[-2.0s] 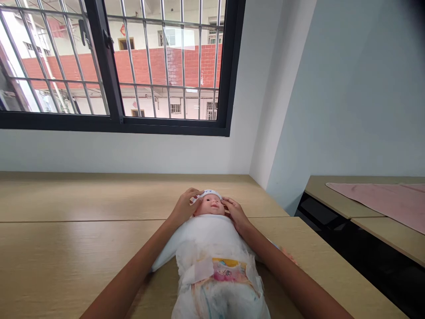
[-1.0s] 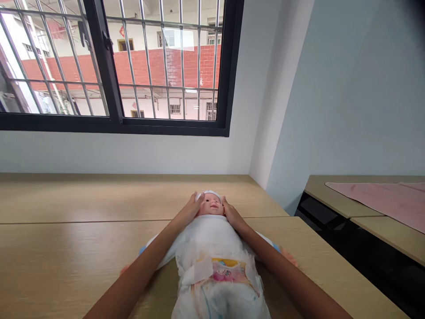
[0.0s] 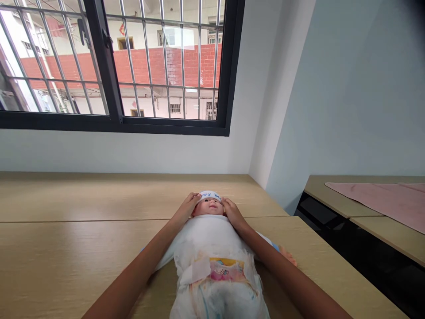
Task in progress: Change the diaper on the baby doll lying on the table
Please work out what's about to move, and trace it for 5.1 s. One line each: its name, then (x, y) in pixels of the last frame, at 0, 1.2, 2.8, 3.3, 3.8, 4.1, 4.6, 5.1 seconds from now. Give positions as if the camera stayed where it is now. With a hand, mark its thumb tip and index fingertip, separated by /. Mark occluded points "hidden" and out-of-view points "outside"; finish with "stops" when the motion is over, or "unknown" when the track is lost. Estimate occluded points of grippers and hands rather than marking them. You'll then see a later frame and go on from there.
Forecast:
baby doll in white outfit: (212, 253) (214, 252) (214, 264) (215, 265) (215, 266) (218, 269) (222, 270) (221, 270)
blue and white doll hat: (209, 195) (209, 197) (214, 184) stops
left hand: (201, 194)/(203, 198) (197, 203)/(198, 206) (195, 176)/(211, 182) (202, 173)/(211, 177) (200, 176)/(208, 182) (201, 175)/(212, 183) (205, 172)/(213, 176) (211, 179)/(212, 176)
right hand: (221, 197)/(218, 203) (225, 204)/(222, 204) (238, 183)/(223, 188) (235, 182)/(223, 187) (235, 182)/(222, 194) (236, 178)/(224, 200) (240, 176)/(218, 185) (229, 185)/(218, 175)

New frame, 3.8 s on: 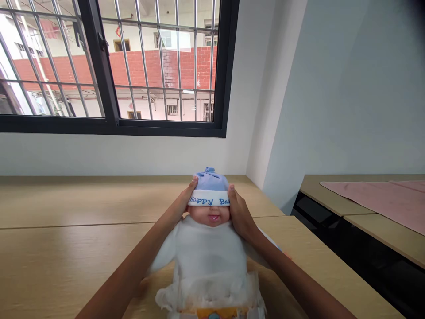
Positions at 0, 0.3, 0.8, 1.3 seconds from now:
left hand: (196, 178)/(205, 184) (197, 178)/(208, 185) (200, 175)/(209, 178) (206, 181)/(208, 179)
right hand: (231, 184)/(218, 196) (232, 180)/(221, 202) (235, 179)/(214, 187) (224, 188)/(214, 178)

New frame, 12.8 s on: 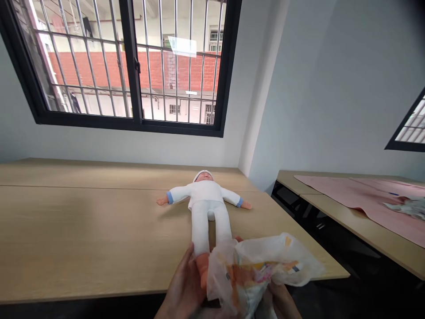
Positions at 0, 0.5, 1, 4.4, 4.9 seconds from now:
white diaper with colorful print: (256, 275) (286, 238) (271, 241) (209, 242) (212, 237)
left hand: (202, 243)/(225, 241) (186, 248)/(216, 247) (189, 233)/(209, 240) (191, 290)/(218, 290) unknown
right hand: (266, 279)/(254, 269) (296, 216)/(285, 211) (262, 260)/(255, 239) (234, 238)/(224, 230) (228, 259)/(221, 248)

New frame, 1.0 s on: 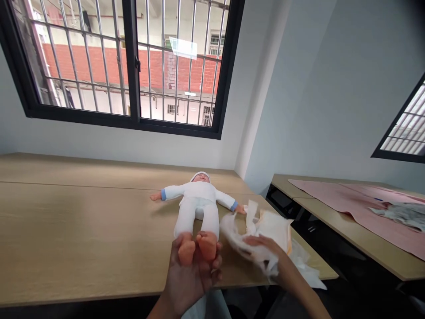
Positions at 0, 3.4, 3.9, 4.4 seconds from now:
white diaper with colorful print: (267, 242) (205, 244) (209, 238) (209, 238)
left hand: (186, 234)/(207, 241) (187, 291)/(214, 291) unknown
right hand: (257, 262)/(251, 240) (230, 240)/(220, 231) (224, 261)/(217, 249) (234, 240)/(216, 228)

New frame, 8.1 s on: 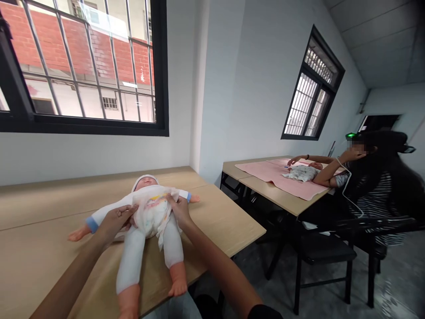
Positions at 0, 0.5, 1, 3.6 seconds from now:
white diaper with colorful print: (152, 215) (152, 216) (147, 221) (150, 226)
left hand: (141, 206)/(135, 218) (149, 216)/(136, 222) (136, 209)/(130, 222) (131, 217)/(126, 226)

